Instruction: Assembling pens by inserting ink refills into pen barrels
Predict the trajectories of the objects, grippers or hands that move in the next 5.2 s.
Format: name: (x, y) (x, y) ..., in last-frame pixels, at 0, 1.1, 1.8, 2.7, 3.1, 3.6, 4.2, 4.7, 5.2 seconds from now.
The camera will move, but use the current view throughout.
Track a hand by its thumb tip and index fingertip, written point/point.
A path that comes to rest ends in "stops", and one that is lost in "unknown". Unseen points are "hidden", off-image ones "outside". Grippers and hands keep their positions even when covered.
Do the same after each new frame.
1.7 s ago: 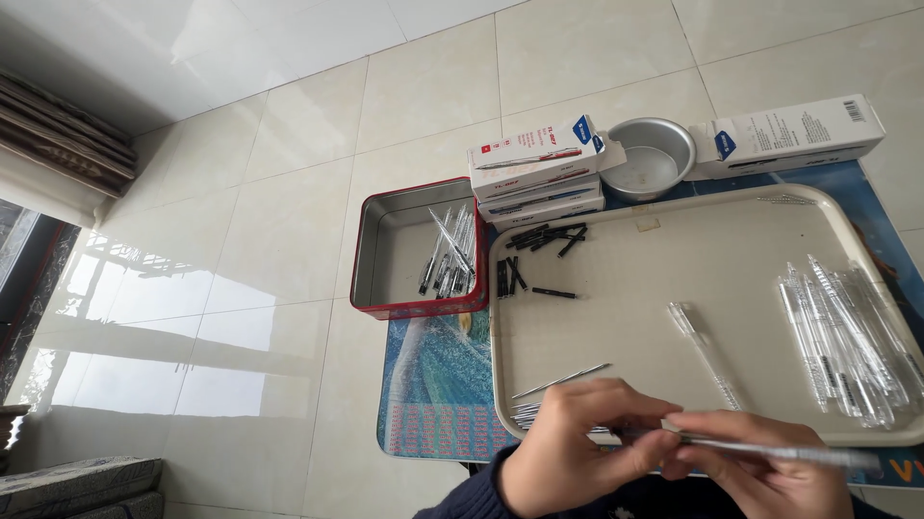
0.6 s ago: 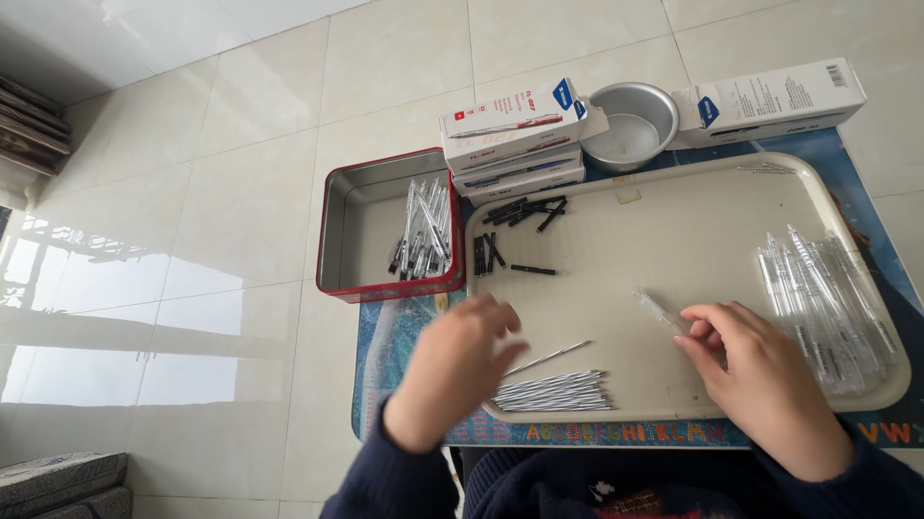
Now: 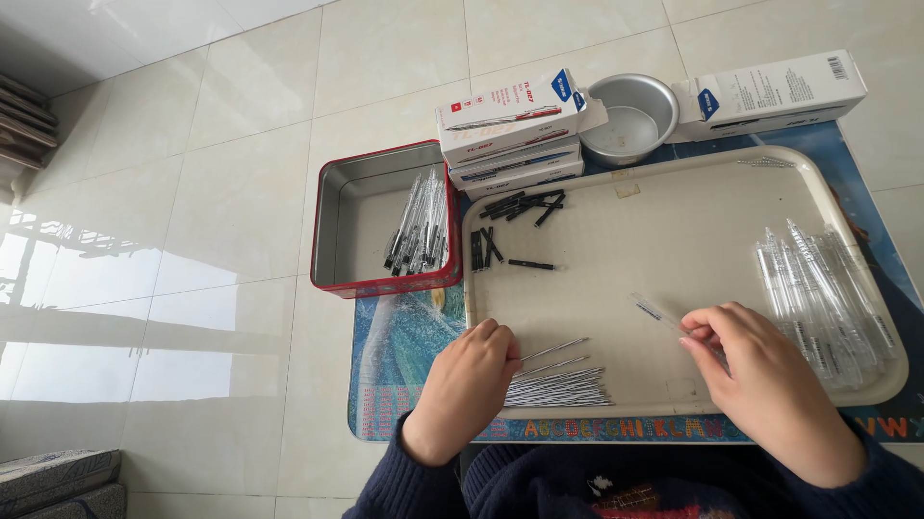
clear pen barrel: (684, 330) (676, 327) (667, 320) (665, 323) (663, 326) (650, 329) (401, 219) hidden hidden
thin ink refill: (546, 350) (566, 329) hidden hidden hidden hidden hidden hidden hidden
black pen clicker: (531, 264) (531, 264) hidden (579, 303) (603, 307) (600, 320) hidden hidden hidden
left hand: (515, 362)/(507, 364) (497, 336)/(511, 345) (531, 272)/(542, 271) (557, 299)/(548, 291) (587, 305)/(576, 308) (610, 328)/(588, 301) (393, 241)/(385, 257) (503, 335)/(498, 337) (533, 364)/(523, 372)
right hand: (688, 346)/(686, 334) (675, 341)/(659, 313) (652, 324)/(644, 305) (648, 329)/(641, 306) (645, 334)/(640, 308) (659, 338)/(637, 321) (645, 328)/(654, 293) (755, 333)/(758, 311) (830, 309)/(852, 313)

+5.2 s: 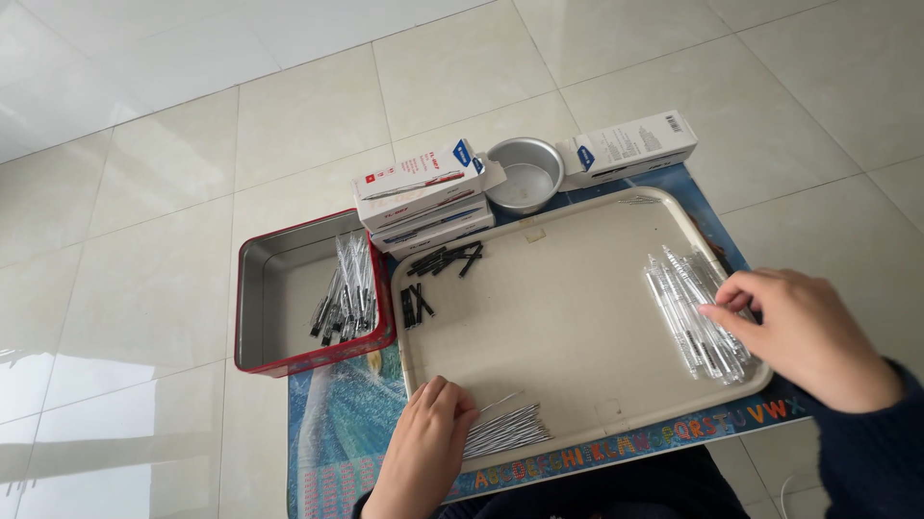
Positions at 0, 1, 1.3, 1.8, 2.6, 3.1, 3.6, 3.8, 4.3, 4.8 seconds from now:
clear pen barrel: hidden (712, 301) (696, 312) (663, 320) (594, 334) (589, 338) (597, 342) (600, 343) (601, 341) (592, 339)
thin ink refill: (492, 405) (497, 399) (559, 399) (591, 432) (566, 351) (571, 350) (579, 354) (583, 354) (602, 347) hidden
black pen clicker: hidden hidden hidden hidden hidden (479, 330) (505, 359) (503, 352) (521, 352) (521, 374)
left hand: (473, 412)/(464, 422) (467, 405)/(461, 411) (514, 423)/(523, 410) (566, 436)/(574, 429) (414, 334)/(420, 330) (467, 355)/(463, 361) (497, 394)/(519, 380) (501, 391)/(517, 369) (520, 390)/(535, 366) (506, 399)/(511, 385)
right hand: (704, 317)/(721, 318) (708, 333)/(697, 324) (688, 338)/(670, 326) (659, 330)/(644, 325) (593, 338)/(577, 334) (586, 341)/(570, 335) (583, 351)/(570, 342) (584, 351)/(572, 341) (586, 350)/(572, 341) (590, 342)/(574, 336)

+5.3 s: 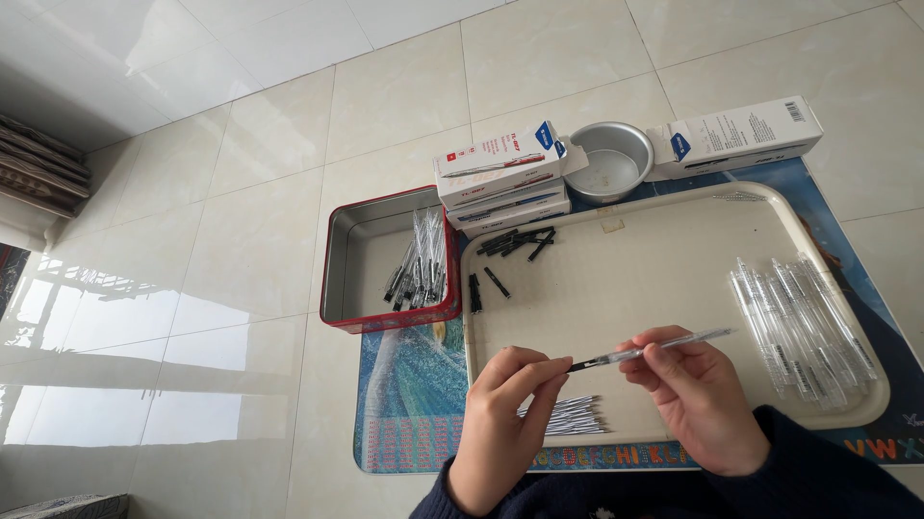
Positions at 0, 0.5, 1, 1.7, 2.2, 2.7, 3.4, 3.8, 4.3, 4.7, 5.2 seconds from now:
clear pen barrel: (661, 346) (649, 368) (653, 370) (653, 368) (644, 402) (644, 377) (646, 402) (391, 250) hidden hidden hidden
black pen clicker: (585, 365) (606, 391) (612, 392) (607, 389) (580, 411) (601, 404) (581, 406) hidden hidden hidden hidden
left hand: (559, 375)/(570, 362) (584, 411)/(591, 381) (591, 409)/(595, 377) (584, 400)/(596, 373) (606, 420)/(608, 418) (579, 418)/(609, 394) (601, 414)/(602, 406) (387, 275)/(383, 283) (416, 272)/(409, 279) (526, 408)/(511, 398) (525, 410)/(514, 408)
right hand: (650, 353)/(634, 346) (645, 372)/(631, 366) (640, 380)/(626, 378) (633, 378)/(618, 375) (614, 411)/(599, 399) (647, 377)/(626, 382) (620, 414)/(599, 406) (640, 380)/(629, 354) (621, 404)/(609, 399) (777, 344)/(798, 341) (755, 341)/(779, 344)

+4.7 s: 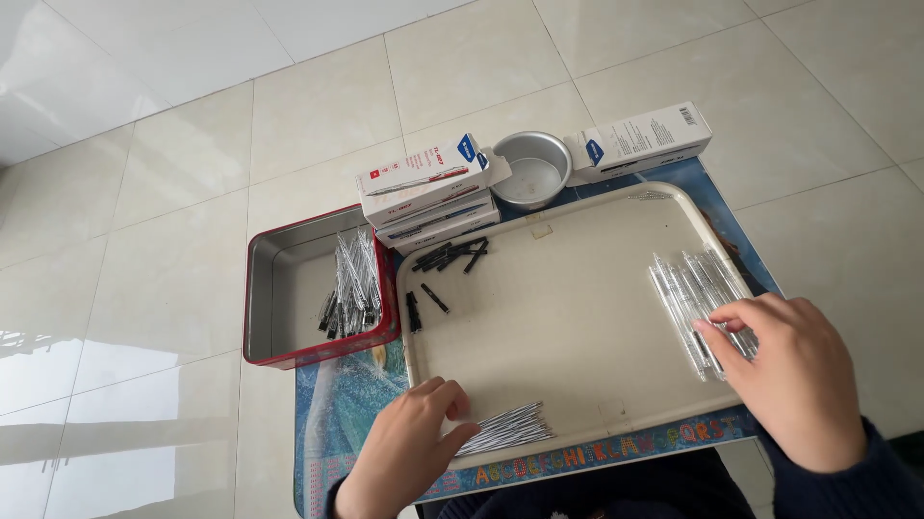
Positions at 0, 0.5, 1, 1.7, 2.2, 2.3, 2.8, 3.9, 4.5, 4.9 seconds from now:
clear pen barrel: hidden (715, 324) (728, 310) (665, 333) (614, 336) (609, 339) (605, 349) (608, 344) (595, 365) (608, 403)
thin ink refill: hidden hidden (508, 403) (558, 387) hidden hidden hidden hidden hidden hidden
black pen clicker: (435, 297) (435, 297) (435, 297) (435, 297) (437, 302) (438, 303) (446, 307) (526, 377) (542, 389) (567, 441)
left hand: (474, 429)/(459, 420) (475, 430)/(463, 429) (480, 419)/(473, 424) (502, 401)/(501, 415) (447, 302)/(435, 304) (453, 301)/(432, 314) (437, 334)/(437, 327) (492, 394)/(504, 380) (522, 414)/(524, 379) (537, 491)/(554, 422)
right hand: (696, 333)/(712, 328) (677, 332)/(698, 332) (690, 335)/(680, 333) (652, 344)/(632, 343) (612, 348)/(594, 337) (602, 355)/(585, 344) (591, 363)/(576, 355) (595, 356)/(579, 349) (584, 380)/(566, 370) (589, 427)/(575, 419)

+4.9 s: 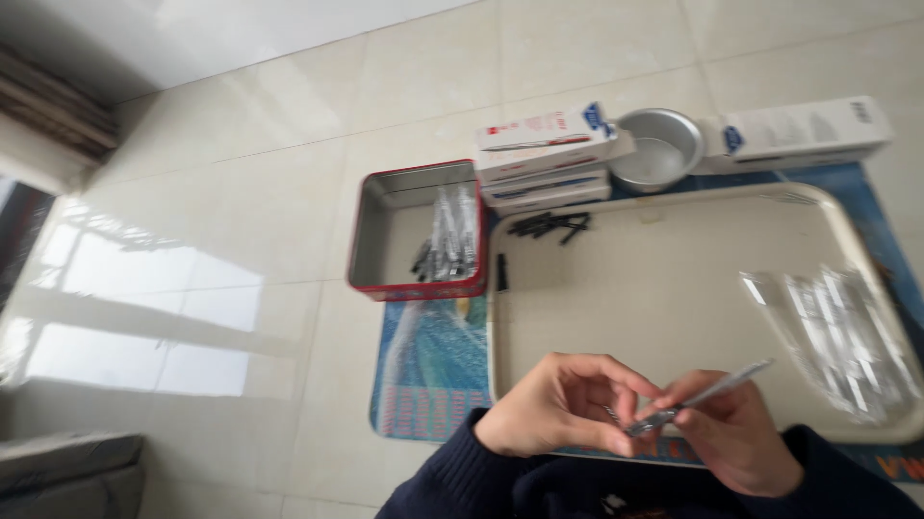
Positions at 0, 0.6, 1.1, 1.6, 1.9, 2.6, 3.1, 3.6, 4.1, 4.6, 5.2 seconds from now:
clear pen barrel: (700, 398) (702, 373) (690, 356) (677, 336) (413, 238) stops
left hand: (626, 453)/(652, 396) (636, 435)/(641, 412) (629, 423)/(649, 393) (615, 367)/(613, 354) (409, 255)/(406, 251) (542, 360)/(539, 357) (567, 397)/(552, 382) (535, 279)/(522, 285) (518, 282)/(505, 279) (588, 373)/(578, 371) (574, 370)/(567, 373)
right hand: (678, 415)/(661, 406) (685, 382)/(663, 367) unknown

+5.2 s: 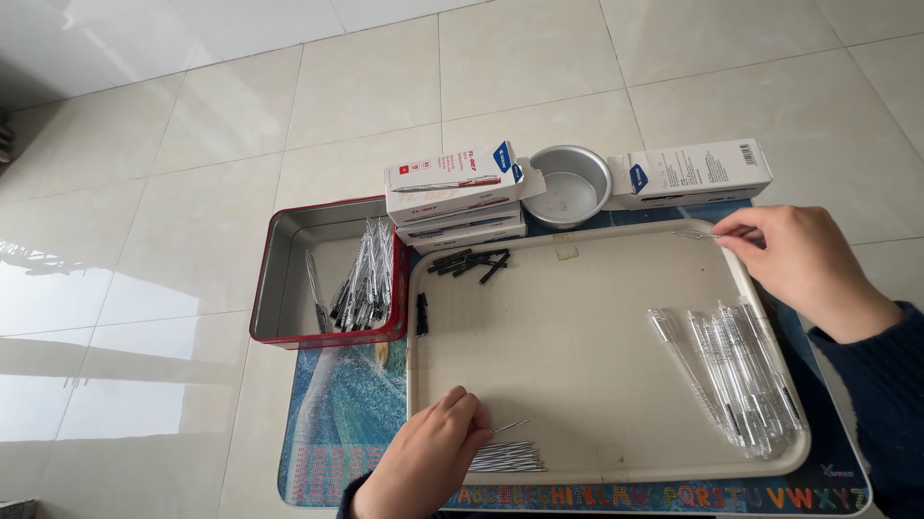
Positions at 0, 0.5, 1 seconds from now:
thin ink refill: (498, 430) (493, 417) outside
small metal spring: (706, 235) (726, 236) (728, 471)
left hand: (483, 432)/(476, 435) (481, 419)/(470, 430) outside
right hand: (723, 242)/(716, 239) (745, 240)/(726, 237) (728, 481)/(708, 476)

